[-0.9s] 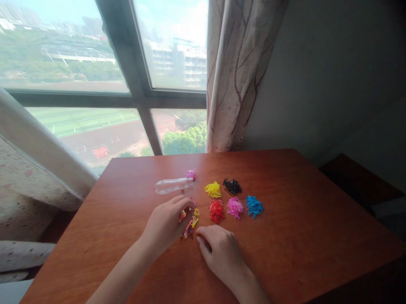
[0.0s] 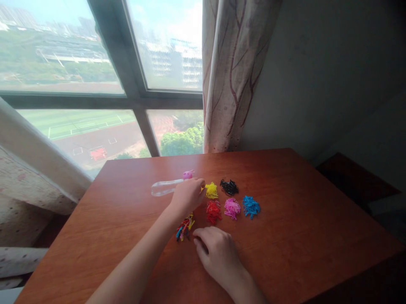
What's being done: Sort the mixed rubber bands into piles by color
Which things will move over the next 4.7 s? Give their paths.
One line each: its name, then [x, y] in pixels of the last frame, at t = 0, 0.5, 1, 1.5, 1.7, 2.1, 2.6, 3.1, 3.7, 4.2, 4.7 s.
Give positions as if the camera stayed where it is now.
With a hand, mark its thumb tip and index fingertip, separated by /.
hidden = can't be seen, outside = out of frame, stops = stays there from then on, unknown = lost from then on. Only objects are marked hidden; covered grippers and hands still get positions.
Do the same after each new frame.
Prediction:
black rubber band: hidden hidden [187, 239] [223, 206] [235, 187] [229, 183] hidden hidden hidden hidden hidden
red rubber band: hidden hidden hidden hidden hidden hidden hidden hidden hidden [180, 220] [212, 212]
left hand: [204, 189]/[203, 190] [181, 206]/[181, 208] [171, 224]/[173, 227] [172, 227]/[174, 230] [172, 228]/[175, 229] [172, 228]/[175, 230] [172, 229]/[176, 229] [170, 233]/[175, 234] [171, 232]/[175, 236] [178, 226]/[181, 227] [207, 215]/[207, 219]
right hand: [200, 240]/[193, 240] [200, 240]/[194, 242] [194, 243]/[189, 247] [225, 207]/[223, 210] [237, 188]/[236, 190] [232, 184]/[230, 186] [227, 192]/[225, 195] [202, 236]/[198, 243] [201, 242]/[195, 246] stops

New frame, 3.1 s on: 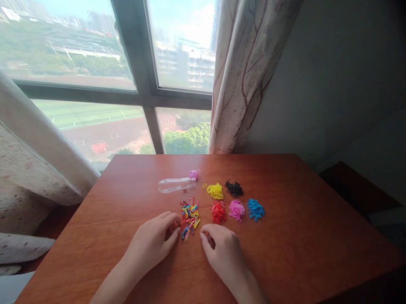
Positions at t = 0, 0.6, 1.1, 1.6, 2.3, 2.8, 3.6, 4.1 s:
red rubber band: hidden hidden [186, 218] [217, 211] hidden hidden hidden hidden
blue rubber band: hidden hidden hidden hidden [184, 233] [186, 231] [249, 213] [259, 212]
left hand: [176, 229]/[180, 231] [177, 229]/[180, 233] [184, 223]/[187, 224] [212, 214]/[212, 218] [180, 219]/[182, 220] [178, 228]/[183, 232] [179, 227]/[181, 233] [179, 227]/[182, 230]
right hand: [207, 235]/[203, 241] [205, 240]/[200, 244] [204, 240]/[200, 245] [204, 240]/[201, 245] [203, 240]/[199, 243] [192, 232]/[187, 234] [253, 219]/[252, 217] [262, 213]/[261, 213]

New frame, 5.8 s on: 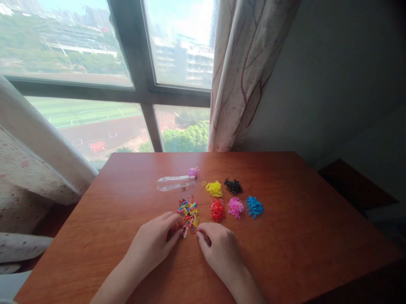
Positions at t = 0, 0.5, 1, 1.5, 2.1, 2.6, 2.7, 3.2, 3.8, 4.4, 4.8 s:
red rubber band: hidden hidden [178, 217] [214, 211] hidden hidden hidden hidden hidden hidden hidden
pink rubber band: hidden hidden hidden hidden hidden [185, 230] [185, 230] [187, 229] [191, 232] [192, 233] [193, 236]
left hand: [179, 230]/[181, 232] [178, 227]/[181, 230] [176, 222]/[179, 221] [210, 214]/[210, 219] [188, 214]/[190, 218] [180, 237]/[180, 240] [179, 238]/[180, 240] [181, 233]/[182, 237] [178, 234]/[187, 234] [180, 234]/[189, 235] [183, 235]/[191, 236]

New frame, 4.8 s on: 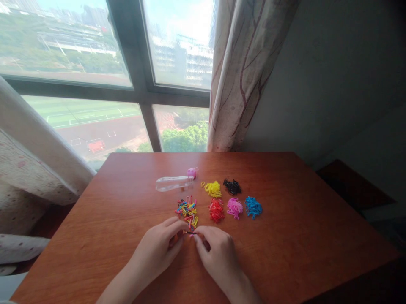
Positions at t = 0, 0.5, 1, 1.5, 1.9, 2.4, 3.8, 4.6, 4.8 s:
black rubber band: [190, 232] [239, 183] [234, 181] hidden hidden hidden hidden hidden hidden
pink rubber band: [192, 236] [193, 234] [193, 234] [193, 235] [194, 234] [212, 226] [248, 223] [240, 215] [240, 217]
left hand: [182, 236]/[189, 237] [186, 236]/[192, 238] [187, 237]/[193, 240] [187, 237]/[193, 239] [189, 236]/[192, 240] [205, 224]/[208, 228] [198, 214]/[199, 219] [174, 223]/[178, 223] [174, 223]/[179, 223]
right hand: [199, 237]/[193, 238] [244, 185]/[242, 186] [237, 179]/[235, 181] [239, 184]/[236, 185] [219, 223]/[212, 224] [213, 242]/[207, 247] [248, 226]/[250, 226] [243, 219]/[241, 219] [244, 221]/[242, 221]

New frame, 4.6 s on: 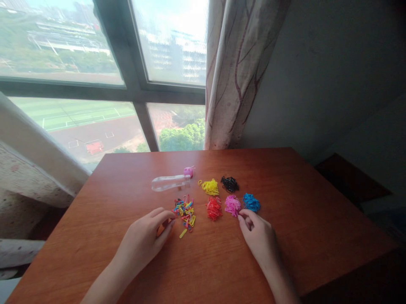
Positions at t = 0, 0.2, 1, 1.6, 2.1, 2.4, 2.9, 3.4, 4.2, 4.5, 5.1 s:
yellow rubber band: hidden hidden [193, 220] [193, 220] [192, 226] [192, 226] [207, 203] [215, 188] hidden hidden hidden
left hand: [170, 223]/[175, 223] [171, 223]/[176, 223] [173, 228]/[180, 233] [176, 229]/[182, 232] [176, 230]/[182, 231] [175, 230]/[181, 232] [176, 231]/[181, 232] [176, 230]/[181, 232] [170, 224]/[173, 227] [169, 214]/[174, 201] [176, 221]/[184, 216]
right hand: [241, 216]/[239, 217] [242, 218]/[240, 219] [213, 232]/[209, 235] [199, 227]/[193, 220] [200, 228]/[197, 231] [200, 228]/[198, 232] [212, 204]/[211, 206] [220, 188]/[219, 190] [209, 208]/[206, 213] [198, 233]/[193, 238] [199, 233]/[193, 236]

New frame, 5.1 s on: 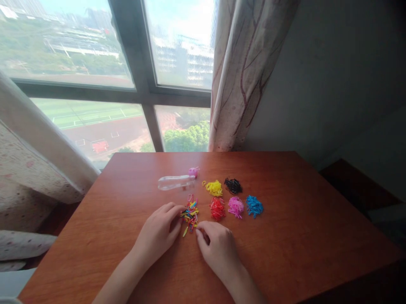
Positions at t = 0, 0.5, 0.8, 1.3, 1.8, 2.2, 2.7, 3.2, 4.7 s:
black rubber band: hidden hidden hidden hidden hidden hidden [193, 228] [204, 215] hidden
left hand: [180, 219]/[188, 215] [177, 218]/[184, 213] [178, 220]/[184, 219] [184, 217]/[188, 214] [182, 217]/[185, 216] [182, 216]/[186, 215] [186, 224]/[194, 222] [185, 222]/[190, 222] [175, 224]/[182, 221]
right hand: [202, 232]/[197, 235] [202, 232]/[197, 234] [202, 233]/[196, 235] [202, 233]/[197, 236] [201, 233]/[196, 235] [201, 233]/[196, 235] [199, 232]/[195, 227] [212, 220]/[207, 220] [220, 202]/[216, 203]

